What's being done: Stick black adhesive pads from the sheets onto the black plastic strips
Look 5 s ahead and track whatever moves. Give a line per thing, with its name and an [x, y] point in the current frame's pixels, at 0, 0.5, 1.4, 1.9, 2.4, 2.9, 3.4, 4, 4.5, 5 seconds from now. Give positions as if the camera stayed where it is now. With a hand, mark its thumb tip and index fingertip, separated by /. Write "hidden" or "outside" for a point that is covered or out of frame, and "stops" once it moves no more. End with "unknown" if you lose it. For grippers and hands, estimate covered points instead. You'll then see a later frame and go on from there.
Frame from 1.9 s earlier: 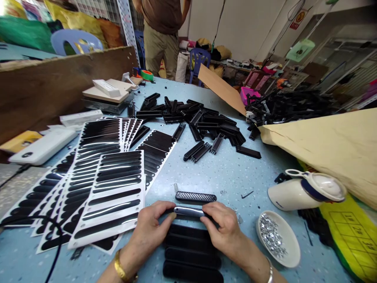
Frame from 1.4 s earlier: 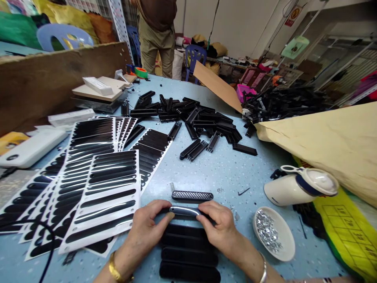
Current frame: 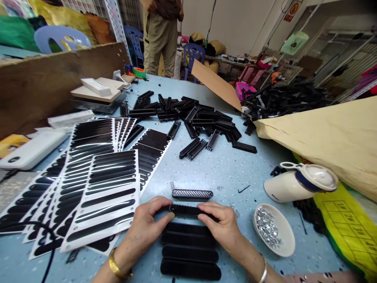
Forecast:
black adhesive pad: [186, 209] [187, 210] [185, 214] [193, 215] [187, 211] stops
left hand: [171, 211]/[174, 206] [175, 202]/[175, 209] [174, 213]/[177, 211] [174, 216]/[179, 210] [169, 214]/[175, 209] [169, 214]/[174, 209] [169, 215]/[174, 209] [173, 202]/[175, 208] [175, 207]/[177, 209] [174, 206]/[177, 209]
right hand: [200, 214]/[196, 207] [200, 214]/[196, 208] [200, 215]/[197, 220] [209, 218]/[202, 218] [200, 213]/[197, 209] [198, 212]/[196, 208] stops

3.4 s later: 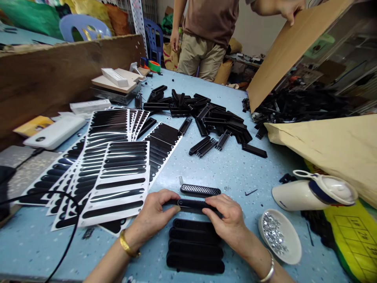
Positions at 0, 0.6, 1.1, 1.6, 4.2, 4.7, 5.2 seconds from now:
white sheet of black adhesive pads: [120, 182] [120, 182] [120, 182] [120, 182] [130, 197] [112, 231] outside
black adhesive pad: [194, 204] [194, 204] [195, 204] [196, 205] [188, 230] stops
black plastic strip: [194, 206] [194, 206] [195, 206] [195, 206] [188, 231] stops
left hand: [177, 206]/[183, 202] [182, 195]/[183, 201] [184, 199]/[186, 202] [183, 199]/[186, 202] [103, 270]/[106, 244] outside outside

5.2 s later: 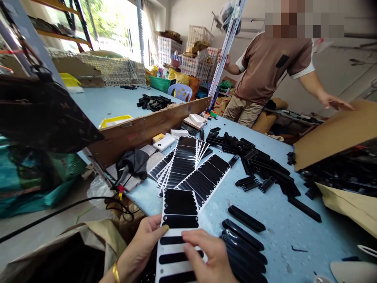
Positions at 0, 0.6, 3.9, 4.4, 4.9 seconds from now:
white sheet of black adhesive pads: [178, 238] [184, 237] [196, 182] stops
black adhesive pad: hidden [185, 198] hidden hidden [281, 244]
left hand: [176, 228]/[180, 224] [196, 213]/[192, 226] unknown
right hand: [185, 249]/[178, 240] [194, 214]/[190, 208] unknown

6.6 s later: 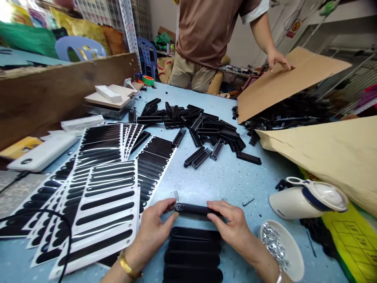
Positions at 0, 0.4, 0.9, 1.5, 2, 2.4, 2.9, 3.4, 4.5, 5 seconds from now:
left hand: [176, 209]/[178, 201] [176, 210]/[179, 206] [176, 209]/[180, 205] [176, 209]/[179, 205] [177, 209]/[180, 205] [177, 209]/[180, 205] [177, 209]/[180, 204] [177, 206]/[180, 205] [182, 209]/[182, 204] [184, 206]/[182, 207]

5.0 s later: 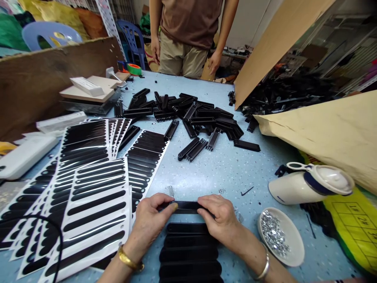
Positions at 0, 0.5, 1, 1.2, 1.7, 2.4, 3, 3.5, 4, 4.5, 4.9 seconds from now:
black adhesive pad: [190, 229] [190, 229] [190, 229] [190, 229] [190, 229] [190, 229] [190, 229] [190, 229] [190, 229] [190, 229] [189, 217]
black adhesive pad: [187, 205] [189, 206] [190, 206] [190, 206] [195, 205] [194, 216] [193, 229] [181, 211] [180, 219] [180, 219] [188, 210]
black plastic strip: [190, 230] [190, 230] [190, 230] [190, 230] [190, 230] [192, 233] [195, 237] [188, 223] [187, 229] [187, 229] [189, 218]
black plastic strip: [187, 207] [189, 207] [190, 208] [190, 208] [195, 206] [196, 207] [193, 230] [181, 213] [180, 220] [180, 220] [188, 212]
black plastic strip: [190, 241] [190, 241] [190, 241] [190, 241] [190, 241] [194, 245] [197, 249] [188, 235] [186, 240] [186, 240] [189, 228]
black plastic strip: [188, 254] [188, 254] [188, 254] [188, 254] [188, 254] [193, 260] [197, 267] [190, 255] [181, 255] [181, 255] [188, 241]
black plastic strip: [190, 270] [190, 270] [190, 270] [190, 270] [190, 270] [194, 279] outside outside [181, 278] [181, 278] [188, 259]
black plastic strip: [191, 282] [191, 282] [191, 282] [191, 282] [191, 282] [191, 282] outside outside [181, 282] outside [186, 270]
left hand: [177, 203]/[176, 203] [180, 200]/[178, 202] [180, 199]/[179, 206] [180, 200]/[179, 206] [180, 200]/[180, 195] [190, 221]/[197, 203] [178, 242]/[187, 224] [180, 232]/[190, 215] outside/[146, 258] [152, 277]/[149, 253] [167, 217]/[171, 198]
right hand: [200, 207]/[194, 205] [200, 207]/[193, 205] [200, 208]/[195, 202] [201, 208]/[194, 203] [227, 192]/[221, 191] [206, 209]/[199, 205] [213, 219]/[201, 212] [199, 216]/[190, 210] outside/[208, 269] [217, 266]/[216, 252] [215, 214]/[206, 200]

